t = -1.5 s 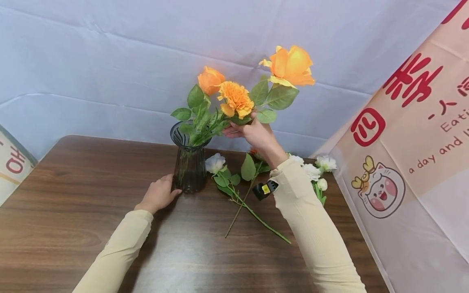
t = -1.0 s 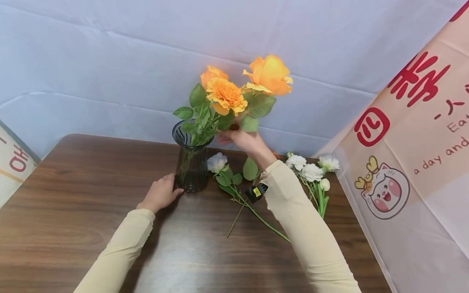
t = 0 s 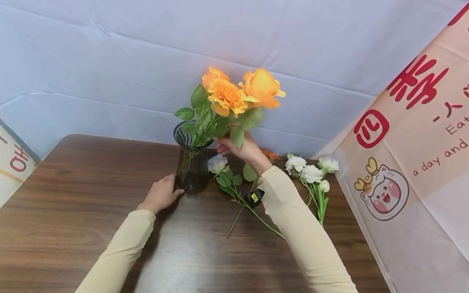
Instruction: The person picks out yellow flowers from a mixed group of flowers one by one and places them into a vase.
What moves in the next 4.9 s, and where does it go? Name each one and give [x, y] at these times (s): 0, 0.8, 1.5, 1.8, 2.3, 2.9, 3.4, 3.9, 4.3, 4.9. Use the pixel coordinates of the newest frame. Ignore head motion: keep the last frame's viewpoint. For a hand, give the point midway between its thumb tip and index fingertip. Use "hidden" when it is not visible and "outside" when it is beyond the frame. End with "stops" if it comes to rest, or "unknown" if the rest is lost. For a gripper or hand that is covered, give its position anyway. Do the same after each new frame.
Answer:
right hand: [220, 141] [235, 141] [251, 164] [255, 175] [258, 188] [256, 191] [257, 191] [257, 191] [258, 191] [263, 188]

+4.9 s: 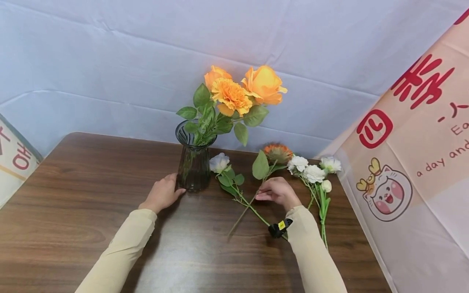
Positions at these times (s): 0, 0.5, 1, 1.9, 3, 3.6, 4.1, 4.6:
dark orange sunflower: [265, 178] [276, 175] [282, 169] [290, 157] [301, 128] [299, 119] [291, 116] [278, 115]
right hand: [265, 188] [274, 185] [280, 177] [284, 164] [288, 132] [282, 122] [271, 120] [258, 120]

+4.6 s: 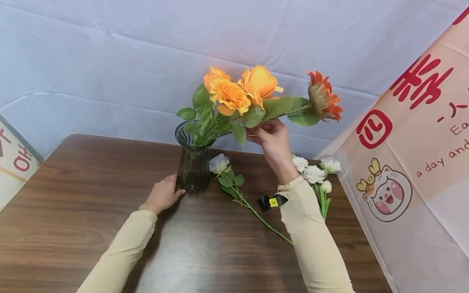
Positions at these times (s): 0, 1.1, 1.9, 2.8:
dark orange sunflower: [277, 116] [264, 113] [257, 116] [258, 117]
right hand: [257, 120] [243, 124] [232, 132] [232, 139]

